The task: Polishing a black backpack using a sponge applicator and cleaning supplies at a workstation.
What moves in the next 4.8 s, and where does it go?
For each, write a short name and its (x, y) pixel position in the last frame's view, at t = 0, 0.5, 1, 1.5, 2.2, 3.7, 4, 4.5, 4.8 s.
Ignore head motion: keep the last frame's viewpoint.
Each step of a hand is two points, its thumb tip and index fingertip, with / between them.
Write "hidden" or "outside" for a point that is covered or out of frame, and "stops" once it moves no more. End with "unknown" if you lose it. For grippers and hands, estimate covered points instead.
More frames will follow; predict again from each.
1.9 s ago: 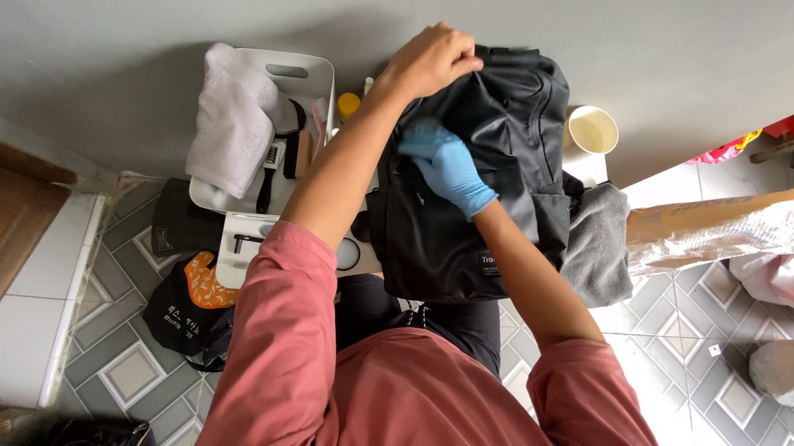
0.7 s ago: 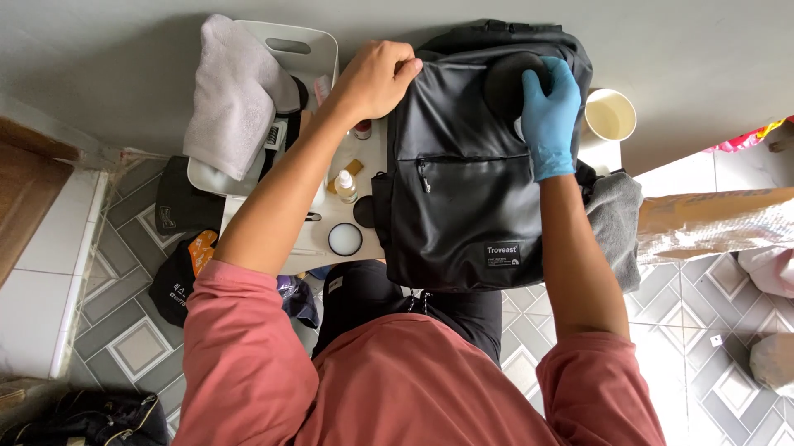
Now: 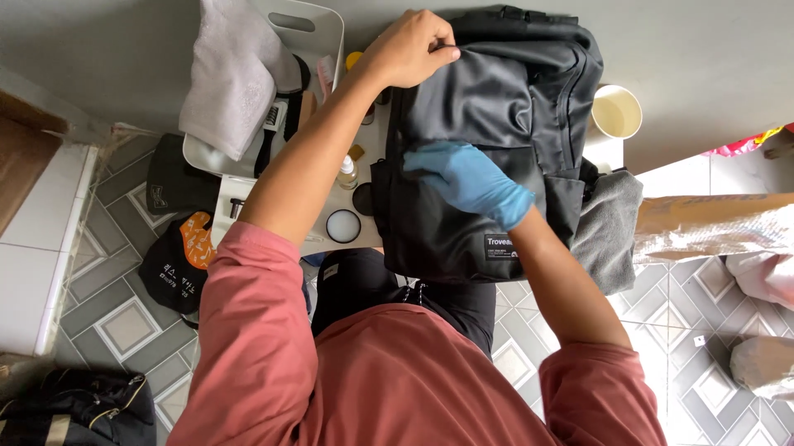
round black sponge applicator: (424, 161) (399, 206) (394, 222) (406, 209) (468, 98) (532, 141) (547, 121) (479, 147) (442, 145)
left hand: (456, 51)/(442, 62) (465, 49)/(448, 58) (464, 48)/(448, 54) (457, 53)/(443, 59) (445, 50)/(433, 58) (506, 109)/(494, 76) (526, 61)/(510, 63) (545, 54)/(526, 54) (544, 63)/(527, 54)
right hand: (416, 175)/(403, 169) (411, 212)/(395, 221) (402, 229)/(386, 233) (408, 225)/(393, 225) (461, 105)/(444, 90) (550, 116)/(539, 114) (542, 126)/(544, 100) (472, 161)/(469, 132) (436, 156)/(429, 146)

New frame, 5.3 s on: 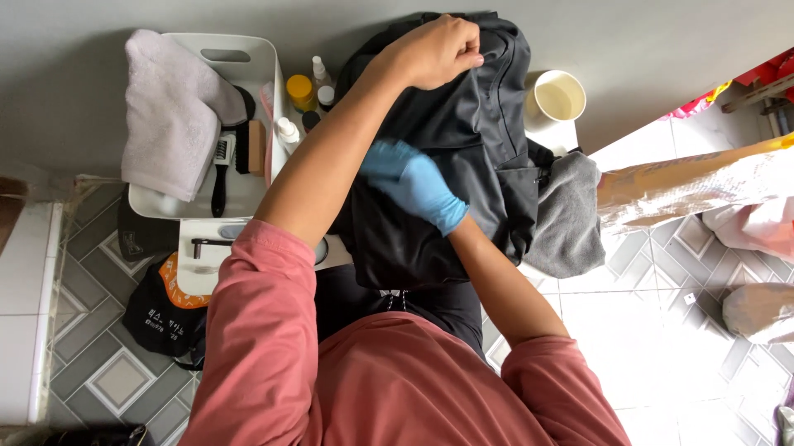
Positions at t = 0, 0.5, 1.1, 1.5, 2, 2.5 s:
round black sponge applicator: (376, 161) (455, 150) (467, 93) (457, 99) (478, 100) (389, 118)
left hand: (481, 57)/(464, 64) (447, 47)/(429, 48) (418, 75)/(410, 67) (430, 82)/(416, 103) (446, 85)/(429, 98) (464, 22)/(419, 30)
right hand: (369, 175)/(350, 168) (468, 136)/(467, 119) (464, 103)/(477, 80) (455, 109)/(459, 85) (476, 109)/(478, 85) (381, 133)/(378, 115)

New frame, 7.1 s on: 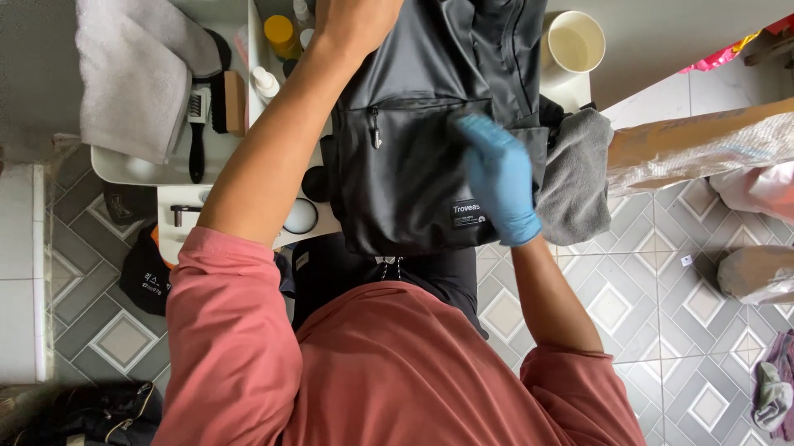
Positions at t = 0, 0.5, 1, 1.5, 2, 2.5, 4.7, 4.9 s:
round black sponge applicator: (466, 126) (472, 122) (498, 146) (431, 231) (456, 53) (484, 44) (481, 256) (524, 233)
right hand: (466, 148)/(451, 119) (468, 141)/(458, 116) (510, 161)/(506, 130) (437, 243)/(406, 230) (461, 70)/(456, 32) (479, 55)/(472, 30) (499, 260)/(490, 238) (545, 239)/(538, 227)

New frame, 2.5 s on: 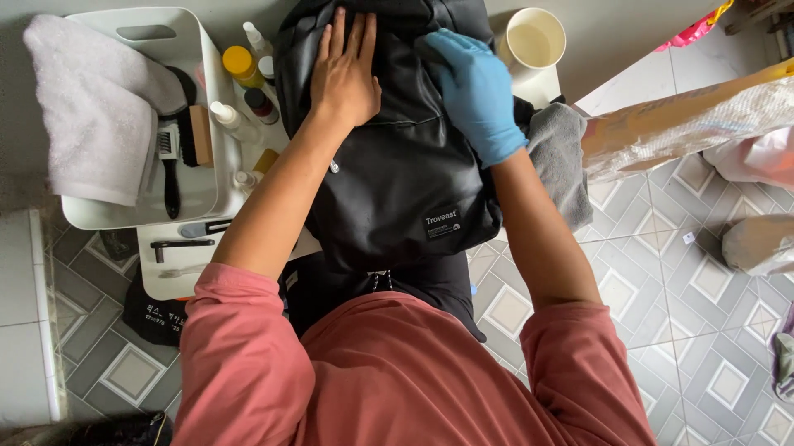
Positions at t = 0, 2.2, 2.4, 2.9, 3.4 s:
round black sponge applicator: (434, 50) (458, 260) (499, 233) (465, 186) (343, 227)
right hand: (432, 62)/(421, 37) (476, 263)/(466, 241) (519, 237)/(512, 225) (470, 193)/(477, 177) (356, 210)/(348, 210)

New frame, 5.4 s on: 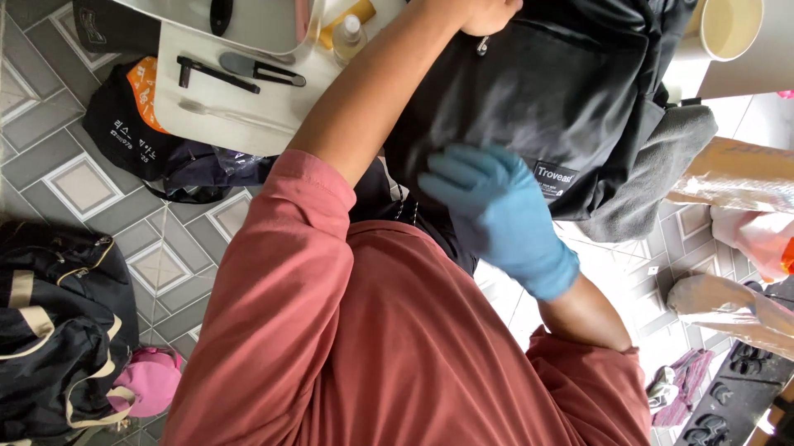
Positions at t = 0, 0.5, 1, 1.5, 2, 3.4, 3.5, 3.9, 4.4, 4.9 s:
round black sponge applicator: (437, 173) (524, 218) (614, 260) (495, 237) (422, 219) (422, 210) (420, 214) (432, 235) (511, 238) (526, 238)
open round tin of white polish: (336, 132) (336, 132) (336, 132) (336, 132) (360, 186) (398, 213) (395, 215) (401, 225) (327, 149) (309, 128)
right hand: (451, 200)/(419, 195) (546, 237)/(510, 227) (611, 270)/(641, 255) (525, 245)/(522, 219) (419, 223)/(424, 210) (426, 226)/(421, 198) (423, 230)/(420, 196) (427, 237)/(413, 204) (537, 248)/(530, 228) (550, 254)/(549, 224)

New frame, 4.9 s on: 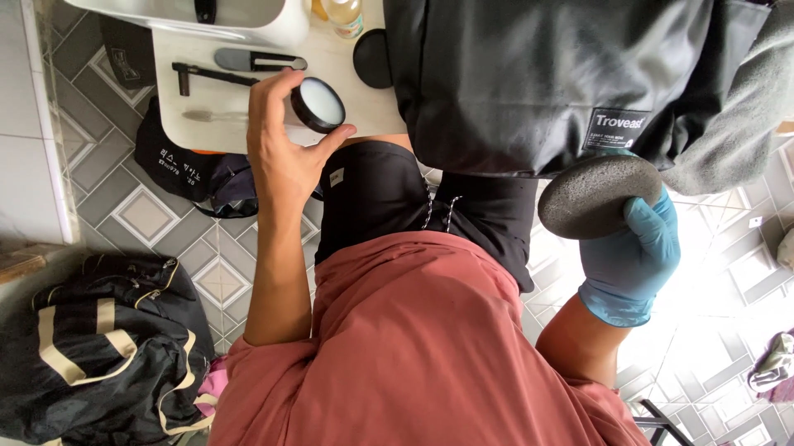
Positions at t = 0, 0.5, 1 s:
open round tin of white polish: (318, 104) (315, 92) (320, 88)
left hand: (354, 122)/(301, 78) (344, 118)/(294, 69) (392, 126)/(389, 110)
right hand: (636, 211)/(629, 173) (639, 212)/(637, 153) (641, 216)/(638, 154)

